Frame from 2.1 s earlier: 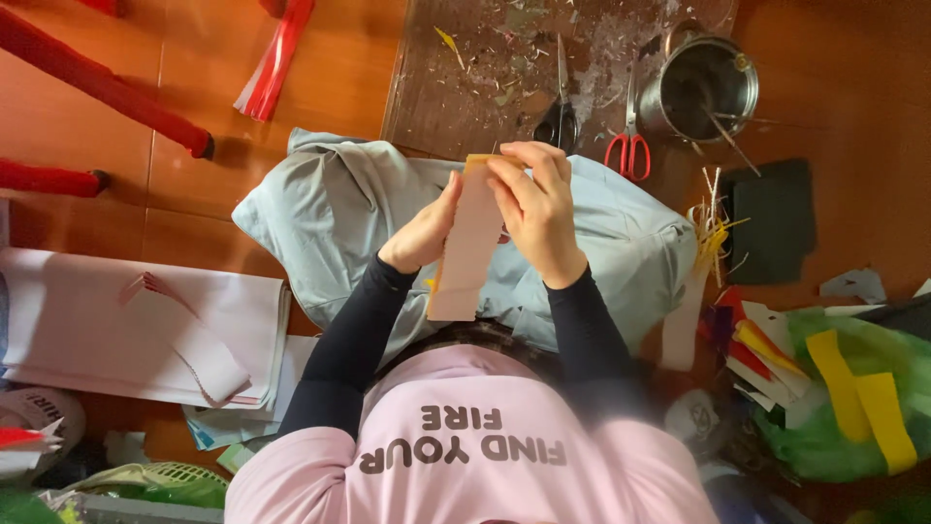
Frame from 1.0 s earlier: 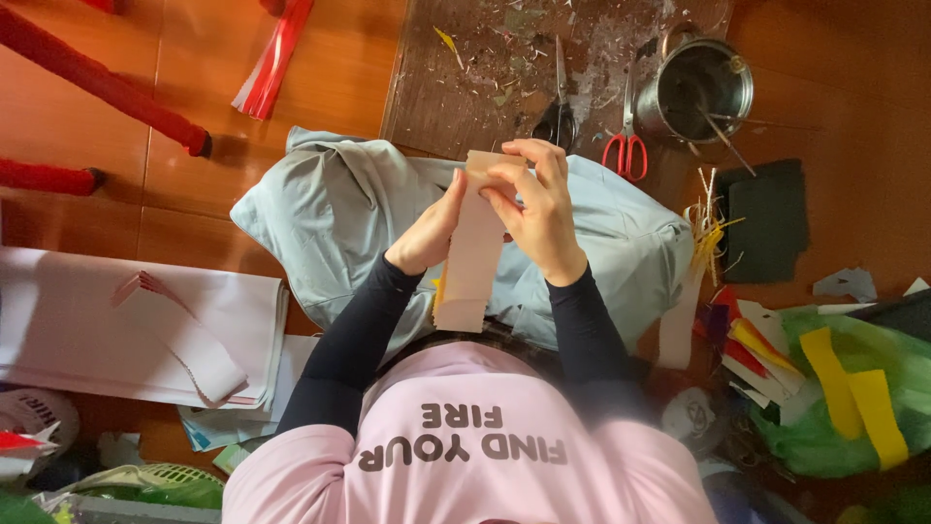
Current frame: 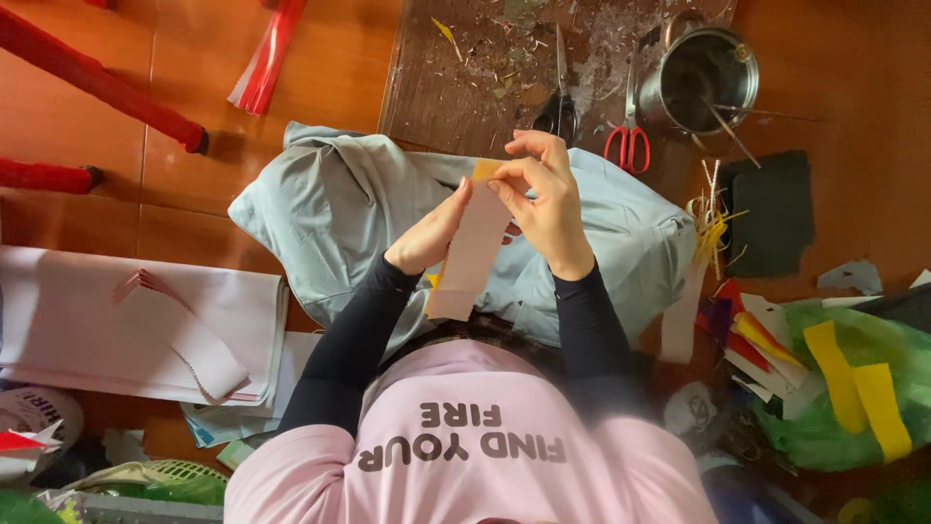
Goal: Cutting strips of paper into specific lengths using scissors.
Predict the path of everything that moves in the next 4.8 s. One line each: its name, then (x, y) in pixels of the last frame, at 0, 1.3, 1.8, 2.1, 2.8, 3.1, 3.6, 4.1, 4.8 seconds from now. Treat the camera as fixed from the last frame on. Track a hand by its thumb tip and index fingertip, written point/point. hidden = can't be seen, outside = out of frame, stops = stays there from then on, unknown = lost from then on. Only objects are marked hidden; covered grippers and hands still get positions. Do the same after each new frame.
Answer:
stack of yellow paper strips with white backs: (471, 242) (470, 237) (471, 238) (471, 236) (467, 237) (459, 236) (467, 243) (474, 238) (498, 223)
left hand: (464, 180)/(513, 198) (453, 160)/(494, 188) (454, 155)/(496, 178) (447, 157)/(492, 182) (445, 161)/(485, 187) (436, 166)/(464, 184) (439, 165)/(481, 188) (439, 151)/(480, 157) (486, 169)/(505, 187)
right hand: (493, 183)/(502, 177) (493, 166)/(500, 159) (493, 164)/(496, 152) (494, 169)/(500, 162) (492, 169)/(494, 160) (497, 165)/(496, 141) (494, 180)/(492, 172) (495, 208)/(502, 196) (529, 182)/(527, 172)

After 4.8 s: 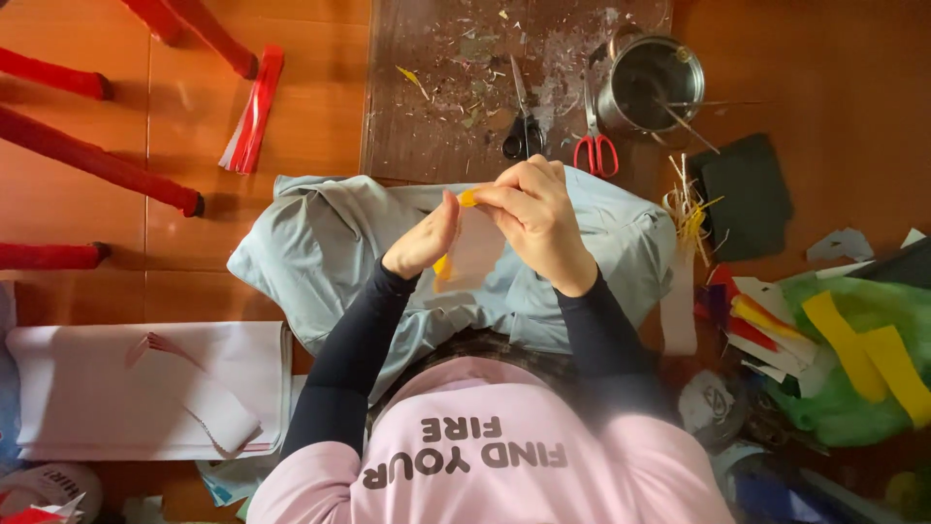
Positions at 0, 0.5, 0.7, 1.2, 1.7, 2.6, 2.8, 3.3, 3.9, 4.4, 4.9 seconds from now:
stack of yellow paper strips with white backs: (471, 247) (470, 258) (473, 251) (477, 247) (475, 250) (457, 253) (457, 258) (472, 243) (520, 212) stops
left hand: (456, 199)/(479, 213) (491, 224)/(505, 210) (481, 214)/(504, 206) (479, 206)/(503, 202) (476, 206)/(491, 209) (464, 209)/(465, 146) (473, 222)/(469, 147) (469, 252)/(502, 220) (461, 247)/(483, 229) (449, 225)/(464, 184) (458, 222)/(463, 203)
right hand: (484, 205)/(478, 196) (477, 198)/(475, 190) (503, 185)/(497, 170) (494, 200)/(495, 165) (478, 191)/(481, 177) (484, 199)/(481, 186) (484, 215)/(485, 209) (515, 217)/(510, 204) (578, 198)/(567, 207) (590, 202)/(576, 208) (589, 205)/(572, 205)

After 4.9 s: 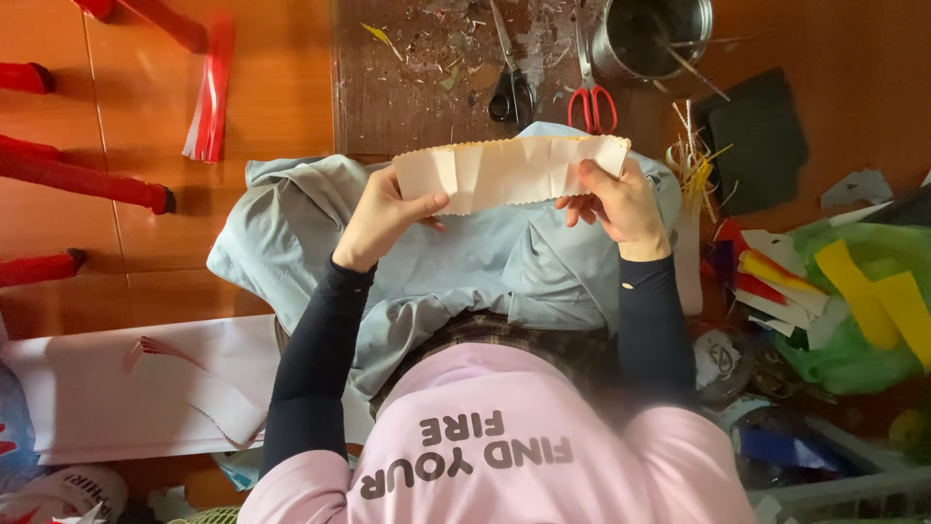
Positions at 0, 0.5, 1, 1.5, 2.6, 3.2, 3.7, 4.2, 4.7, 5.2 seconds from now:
stack of yellow paper strips with white backs: (511, 170) (498, 178) (491, 216) (490, 251) (472, 240) (478, 238) (478, 237) (483, 209) (517, 173) (554, 137)
left hand: (443, 193)/(448, 171) (421, 189)/(428, 179) (394, 229)/(407, 228) (388, 303)/(396, 302) (482, 226)/(489, 241) (476, 210)/(496, 234) (480, 211)/(489, 233) (480, 186)/(495, 206) (497, 186)/(512, 205) (502, 189)/(519, 211)
right hand: (586, 163)/(567, 164) (582, 175)/(556, 181) (589, 203)/(574, 191) (578, 218)/(577, 225) (504, 213)/(473, 186) (480, 202)/(472, 208) (497, 176)/(490, 183) (536, 143)/(523, 128) (498, 162)/(501, 179) (518, 145)/(512, 163)

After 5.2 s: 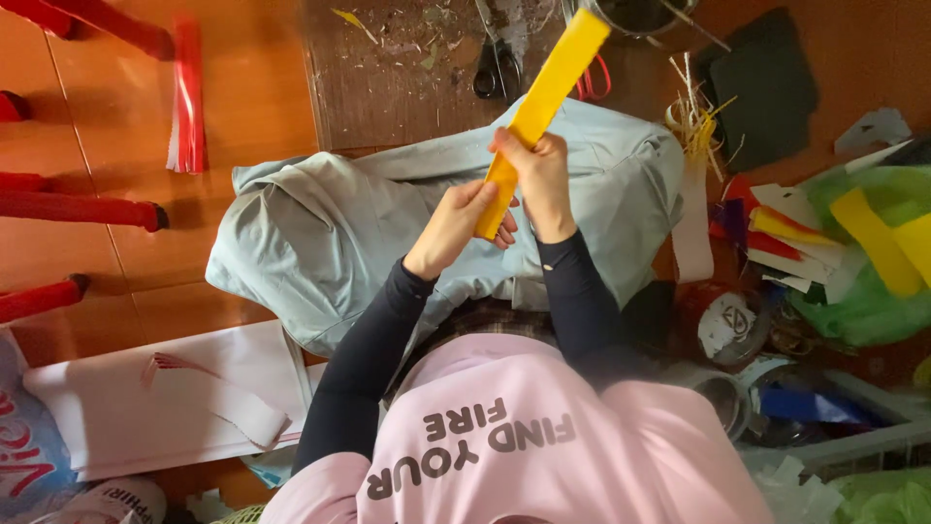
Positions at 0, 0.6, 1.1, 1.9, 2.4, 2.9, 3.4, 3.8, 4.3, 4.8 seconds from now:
stack of yellow paper strips with white backs: (537, 119) (541, 108) (534, 110) (510, 124) (473, 143) (359, 210) (341, 177) (374, 118) (370, 134) (379, 134)
left hand: (488, 179)/(508, 199) (486, 188)/(485, 217) (464, 195)/(464, 225) (455, 202)/(463, 211) (433, 191)/(440, 178) (271, 135)/(297, 143) (234, 103)/(270, 101) (373, 116)/(373, 103) (365, 132)/(361, 121) (371, 133)/(369, 121)
right hand: (500, 132)/(496, 150) (505, 118)/(501, 132) (505, 110)/(500, 123) (484, 123)/(480, 137) (455, 165)/(452, 164) (388, 258)/(397, 260) (398, 239)/(408, 256) (418, 187)/(428, 145) (673, 500)/(587, 498) (616, 435)/(575, 441)

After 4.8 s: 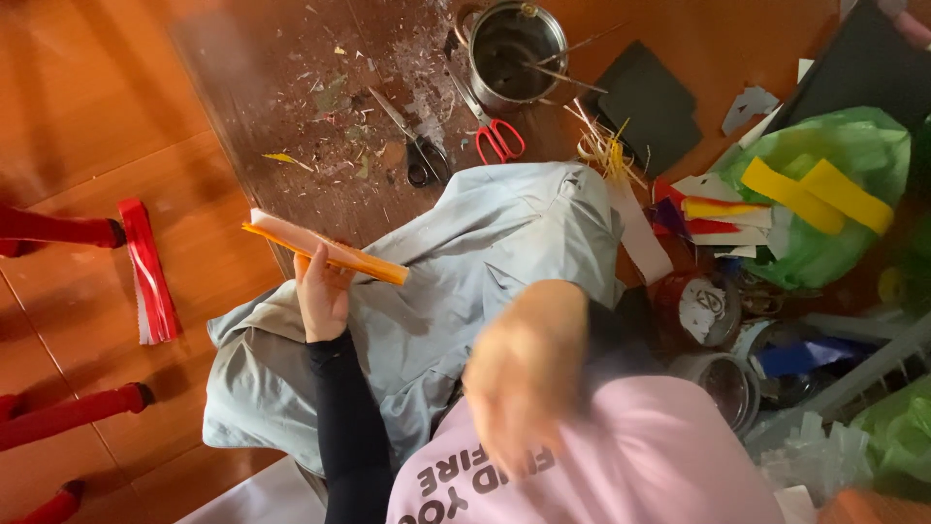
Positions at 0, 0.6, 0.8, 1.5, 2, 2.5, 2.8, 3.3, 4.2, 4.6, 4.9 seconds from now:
stack of yellow paper strips with white backs: (326, 247) (332, 235) (334, 234) (320, 236) (332, 238) (333, 240) (334, 240) (334, 242) (339, 242) stops
left hand: (318, 249)/(315, 239) (349, 250)/(333, 230) (346, 244)/(334, 227) (330, 241)/(316, 221) stops
right hand: (550, 438)/(524, 456) (394, 266)/(384, 257) (406, 268)/(399, 263) (410, 279)/(406, 264) (411, 268)/(405, 260) (405, 277)/(401, 269) (405, 274)/(403, 269) (403, 275)/(406, 268) (413, 277)/(415, 271) (417, 271)/(420, 268) (412, 270)/(405, 271)

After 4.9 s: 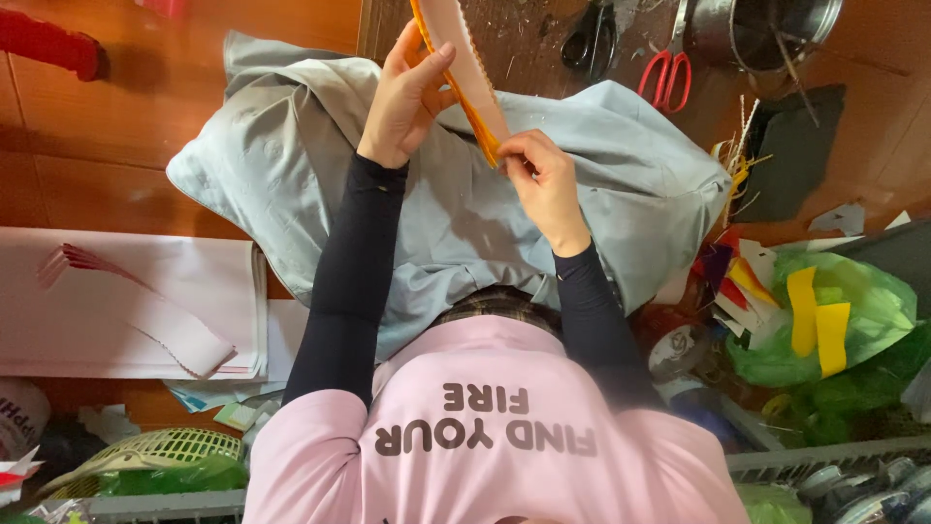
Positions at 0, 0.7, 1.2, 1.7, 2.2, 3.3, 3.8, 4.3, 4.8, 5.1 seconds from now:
stack of yellow paper strips with white backs: (461, 67) (462, 69) (458, 68) (458, 60) (452, 57) (399, 100) (401, 111) (517, 96) (499, 102) (492, 105)
black-handled scissors: (594, 25) (594, 25) (594, 25) (594, 25) (594, 25) (594, 25) outside (563, 96) (517, 168) (501, 152)
left hand: (449, 48)/(449, 15) (449, 50)/(450, 17) (443, 48)/(445, 12) (445, 41)/(445, 6) (441, 34)/(492, 9) outside (385, 12)/(394, 16) outside (516, 12)/(493, 41) (498, 13)/(484, 42)
right hand: (508, 156)/(503, 152) (501, 163)/(502, 156) (506, 160)/(510, 158) (508, 158)/(508, 157) (468, 138)/(467, 145) (462, 161)/(463, 179) (565, 24)/outside (520, 153)/(552, 61) (459, 230)/(495, 118) (449, 204)/(482, 123)

